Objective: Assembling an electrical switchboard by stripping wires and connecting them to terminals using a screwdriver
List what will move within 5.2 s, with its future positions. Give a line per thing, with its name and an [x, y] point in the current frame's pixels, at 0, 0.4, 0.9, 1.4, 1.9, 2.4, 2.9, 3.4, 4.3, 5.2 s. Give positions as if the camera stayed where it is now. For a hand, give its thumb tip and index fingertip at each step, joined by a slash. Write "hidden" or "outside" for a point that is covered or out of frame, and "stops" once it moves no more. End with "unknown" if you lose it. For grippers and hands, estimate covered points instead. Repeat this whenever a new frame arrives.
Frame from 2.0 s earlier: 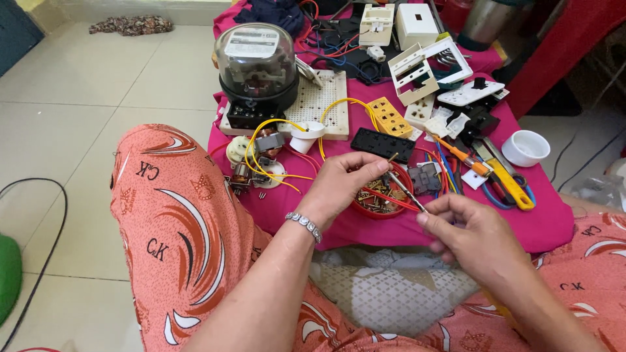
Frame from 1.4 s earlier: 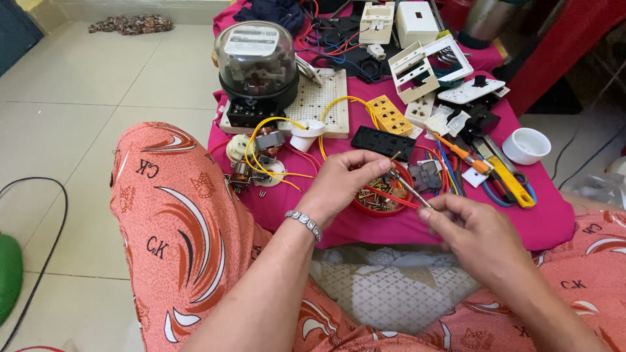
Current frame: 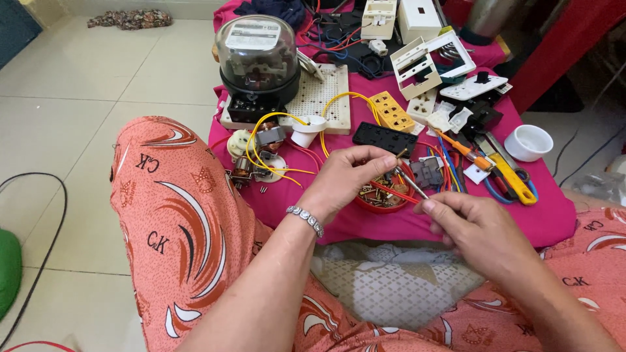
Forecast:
large screwdriver with yellow and red handle: [421, 194] [483, 274] [486, 281] [486, 282] [485, 281] [481, 281] [481, 270] [484, 265] [484, 255] [462, 165]
red twin wire: [391, 192] [392, 190] [394, 194] [395, 195] [392, 197] [384, 198] [383, 193] [384, 162] [389, 152] [388, 72]
small brass terminal pin: [401, 154] [403, 152] [407, 161] [407, 163] [396, 166] hidden hidden hidden hidden hidden
left hand: [391, 164]/[394, 162] [392, 162]/[397, 160] [394, 168]/[398, 167] [396, 170]/[399, 170] [386, 172]/[385, 175] [363, 160]/[361, 163] [354, 164]/[345, 159] [350, 138]/[349, 127] [346, 135]/[349, 126] [335, 121]/[342, 111]
right hand: [429, 207]/[419, 217] [434, 201]/[412, 221] [430, 202]/[412, 216] [429, 202]/[412, 221] [433, 202]/[415, 215] [435, 201]/[418, 212] [434, 201]/[426, 207] [441, 192]/[424, 186] [445, 170]/[445, 199] [458, 83]/[459, 89]

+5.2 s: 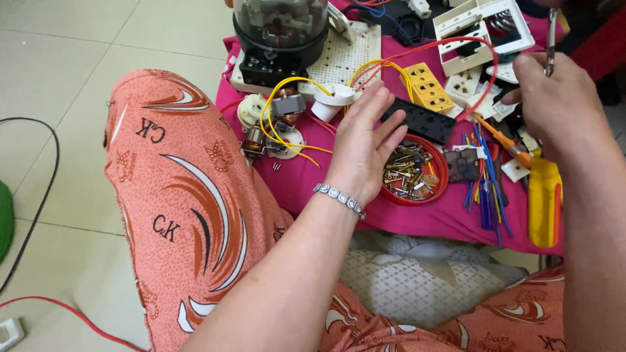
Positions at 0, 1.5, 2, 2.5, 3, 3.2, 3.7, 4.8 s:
large screwdriver with yellow and red handle: [545, 166] [424, 125] [469, 114] [485, 111] stops
cream switch box: outside outside outside outside outside outside outside [453, 64]
white box with rectangular hole: outside outside outside outside outside outside outside [482, 64]
left hand: [379, 94]/[383, 83] [439, 142]/[417, 122] [401, 121]/[399, 100] [426, 89]/[417, 67] [457, 37]/[466, 0] [467, 20]/outside [484, 25]/[490, 1] [435, 118]/[421, 84]
right hand: [529, 61]/[524, 68] [427, 175]/[422, 174] [481, 149]/[505, 133] [498, 75]/[504, 69] [469, 17]/outside [475, 5]/outside [485, 15]/outside [456, 96]/[495, 72]

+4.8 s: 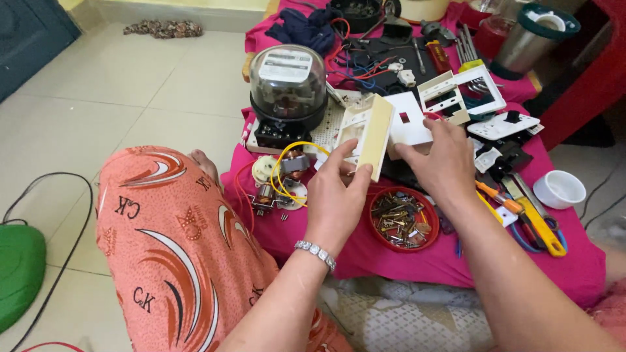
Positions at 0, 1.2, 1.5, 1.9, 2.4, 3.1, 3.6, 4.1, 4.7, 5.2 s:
cream switch box: [364, 135] [382, 155] [294, 123] [277, 124] [276, 130] [340, 140] [348, 157] [361, 153] [395, 161] [448, 139]
white box with rectangular hole: [408, 121] [376, 107] stops
small orange tester screwdriver: [495, 195] [495, 195] [495, 195] [495, 195] [495, 195] [446, 165] [467, 161] [445, 154] hidden hidden
white lamp holder with yellow wires: [315, 154] [315, 154] [321, 143] [326, 133] [318, 127] [312, 151] [312, 151] [312, 151] [312, 151] [320, 146]
left hand: [369, 170]/[357, 143] [388, 167]/[377, 153] [298, 118]/[299, 126] [284, 105]/[257, 136] [284, 119]/[254, 148] [331, 138]/[349, 139] [358, 161]/[321, 153] [369, 182]/[333, 132] [393, 169]/[358, 128] [321, 157]/[321, 145]
right hand: [394, 146]/[425, 123] [414, 184]/[400, 161] [374, 161]/[374, 151] [332, 146]/[330, 132] [335, 150]/[331, 132] [471, 160]/[473, 151] [478, 170]/[484, 166] [443, 159]/[448, 164] [426, 136]/[426, 161] [493, 134]/[485, 161]

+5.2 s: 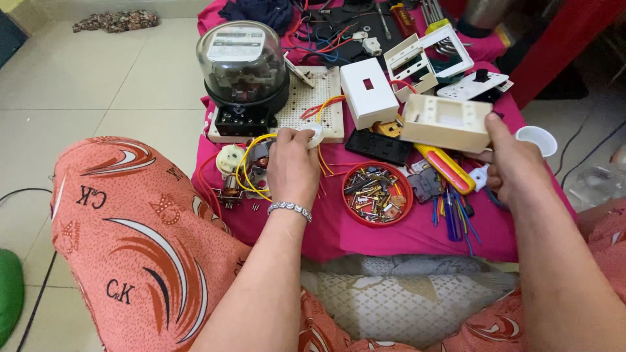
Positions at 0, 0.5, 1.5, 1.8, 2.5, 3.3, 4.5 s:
small orange tester screwdriver: hidden [492, 88] [369, 158] [370, 161] [395, 147] [420, 168] [363, 154]
white lamp holder with yellow wires: [310, 136] [316, 111] [339, 135] [345, 138] [378, 130] [391, 144] [328, 131]
left hand: [311, 148]/[311, 136] [300, 114]/[307, 112] [323, 133]/[326, 144] [330, 138]/[331, 143] [363, 154]/[372, 135] [372, 166]/[388, 155] [328, 140]/[302, 123]
right hand: [496, 117]/[487, 146] [492, 105]/[488, 111] [382, 178]/[375, 164] [379, 177]/[375, 164] [399, 158]/[393, 147] [412, 139]/[402, 148] [373, 170]/[367, 146]

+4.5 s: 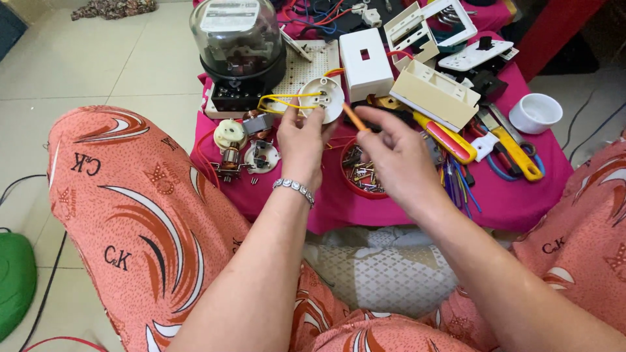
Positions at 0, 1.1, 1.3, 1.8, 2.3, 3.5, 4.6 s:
small orange tester screwdriver: [356, 120] [360, 140] [355, 132] [360, 133] [359, 131] [365, 134] [373, 132]
white lamp holder with yellow wires: [322, 100] [333, 100] [336, 103] [341, 104] [342, 104] [350, 103] [350, 101]
left hand: [322, 109]/[297, 94] [332, 110]/[310, 87] [334, 117]/[315, 93] [338, 119]/[321, 93] [339, 119]/[322, 90] [346, 120]/[330, 88] [347, 118]/[326, 89]
right hand: [365, 134]/[359, 112] [365, 135]/[357, 129] [364, 141]/[361, 127] [371, 153]/[355, 129] [370, 145]/[358, 127] [375, 151]/[369, 137] [375, 146]/[371, 132]

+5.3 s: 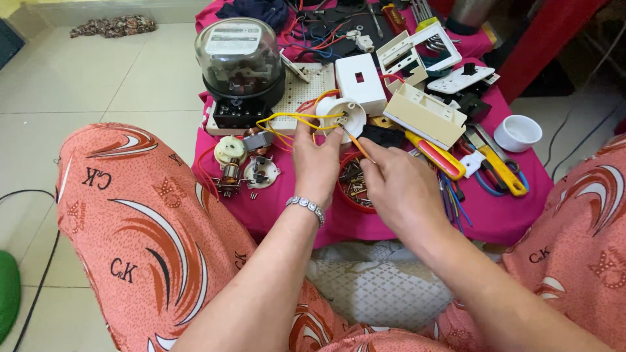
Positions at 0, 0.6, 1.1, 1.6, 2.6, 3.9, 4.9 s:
small orange tester screwdriver: [359, 147] [355, 154] [353, 145] [349, 142] [356, 136] [379, 132] [377, 142]
white lamp holder with yellow wires: [341, 117] [328, 111] [329, 114] [327, 109] [332, 111] [352, 131] [320, 126]
left hand: [338, 133]/[317, 108] [330, 124]/[306, 109] [331, 128]/[311, 112] [330, 123]/[312, 111] [334, 124]/[313, 108] [338, 120]/[337, 110] [304, 116]/[295, 112]
right hand: [365, 167]/[358, 144] [356, 152]/[348, 144] [362, 163]/[352, 137] [357, 152]/[353, 138] [371, 159]/[359, 134] [362, 141]/[365, 146] [385, 163]/[383, 139]

